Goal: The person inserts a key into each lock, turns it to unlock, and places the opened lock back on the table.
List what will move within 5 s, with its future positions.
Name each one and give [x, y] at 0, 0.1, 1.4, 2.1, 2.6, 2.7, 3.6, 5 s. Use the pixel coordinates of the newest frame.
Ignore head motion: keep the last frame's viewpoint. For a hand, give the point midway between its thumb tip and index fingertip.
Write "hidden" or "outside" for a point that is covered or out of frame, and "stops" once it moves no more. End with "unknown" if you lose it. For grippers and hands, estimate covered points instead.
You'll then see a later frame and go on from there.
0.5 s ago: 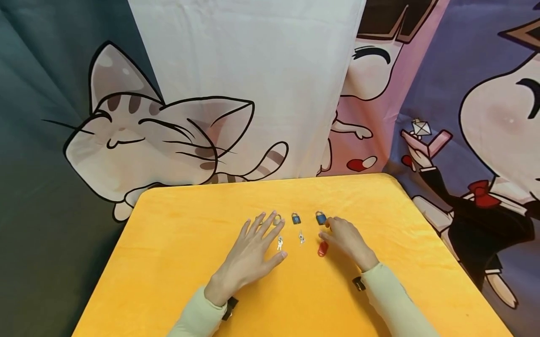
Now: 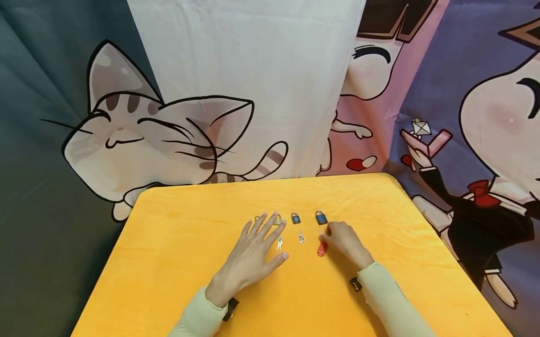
key with red tag: [322, 246] [322, 246] [324, 245] [331, 228] [328, 225] [328, 222] [315, 223] [293, 239]
right hand: [325, 238] [324, 239] [324, 240] [333, 223] [331, 218] [330, 217] [316, 220] [291, 233]

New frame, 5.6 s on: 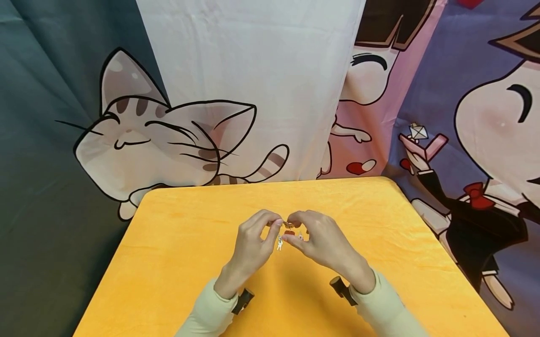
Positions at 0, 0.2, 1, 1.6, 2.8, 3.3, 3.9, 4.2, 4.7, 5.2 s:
key with red tag: [289, 229] [290, 228] [287, 225] [284, 224] [330, 219] [348, 219] [351, 229] [347, 228] [345, 228] [342, 228]
left hand: [282, 224] [281, 224] [280, 222] [278, 222] [298, 212] [317, 214] [325, 214] [324, 216] [325, 222] [324, 223]
right hand: [284, 233] [283, 234] [288, 229] [285, 229] [328, 224] [348, 227] [349, 232] [345, 232] [344, 232] [340, 232]

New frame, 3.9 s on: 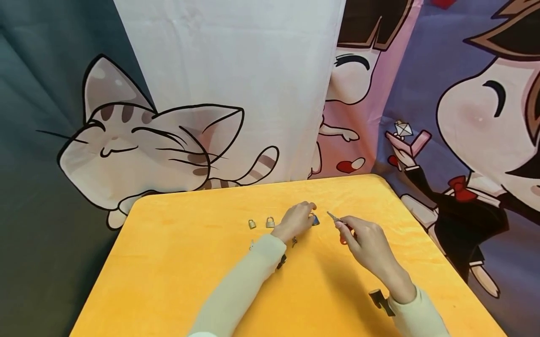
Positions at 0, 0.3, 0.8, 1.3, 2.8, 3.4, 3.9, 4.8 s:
key with red tag: [339, 227] [336, 226] [333, 226] [330, 227] [332, 229] [322, 219] [311, 214] [292, 217]
large blue padlock: [315, 220] [315, 220] [315, 220] [314, 218] [320, 218] [315, 202] [298, 193] [257, 202]
left hand: [316, 214] [315, 216] [316, 221] [316, 222] [325, 222] [320, 205] [304, 193] [264, 203]
right hand: [337, 230] [334, 230] [332, 230] [329, 230] [329, 228] [318, 219] [307, 212] [288, 219]

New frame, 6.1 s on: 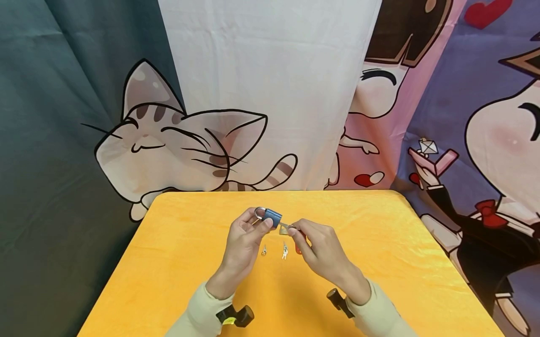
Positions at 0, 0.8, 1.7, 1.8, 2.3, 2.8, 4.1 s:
key with red tag: [294, 234] [295, 244] [297, 250] [297, 250] [287, 252] [285, 248] [285, 244]
large blue padlock: [270, 217] [277, 221] [277, 222] [277, 222] [277, 222] [278, 222] [286, 227]
left hand: [269, 221] [278, 223] [278, 227] [278, 226] [280, 223] [280, 224] [288, 232]

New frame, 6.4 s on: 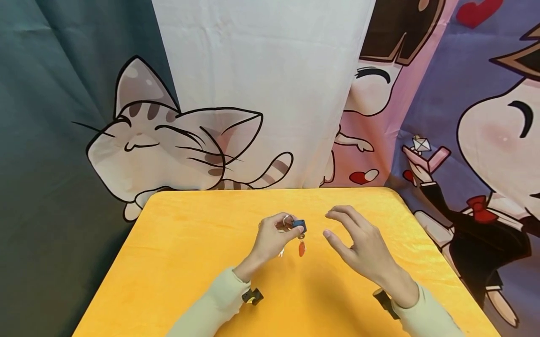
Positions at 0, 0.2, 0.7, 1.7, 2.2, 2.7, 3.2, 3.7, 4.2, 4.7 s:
key with red tag: [301, 243] [307, 243] [327, 251] stops
large blue padlock: [297, 225] [306, 229] [328, 233] [327, 234] [328, 231] stops
left hand: [301, 228] [309, 233] [330, 236] [326, 236] [327, 232] [320, 227] [326, 209] [324, 206] [309, 205] [281, 209]
right hand: [326, 226] [327, 228] [330, 234] [330, 239] [333, 240] [335, 239] [337, 235] [334, 232] [326, 225] [318, 218]

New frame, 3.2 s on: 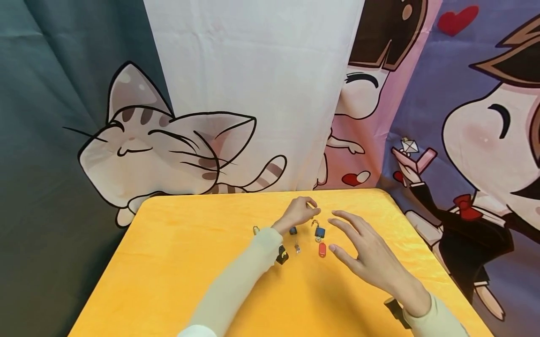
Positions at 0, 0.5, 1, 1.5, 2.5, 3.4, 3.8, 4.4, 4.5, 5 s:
left hand: [319, 210] [317, 206] [302, 206] [275, 210] [260, 225] [260, 232] stops
right hand: [329, 235] [326, 231] [318, 224] [310, 219] [297, 216] [296, 239] [296, 247] [297, 248] [296, 249] [298, 242]

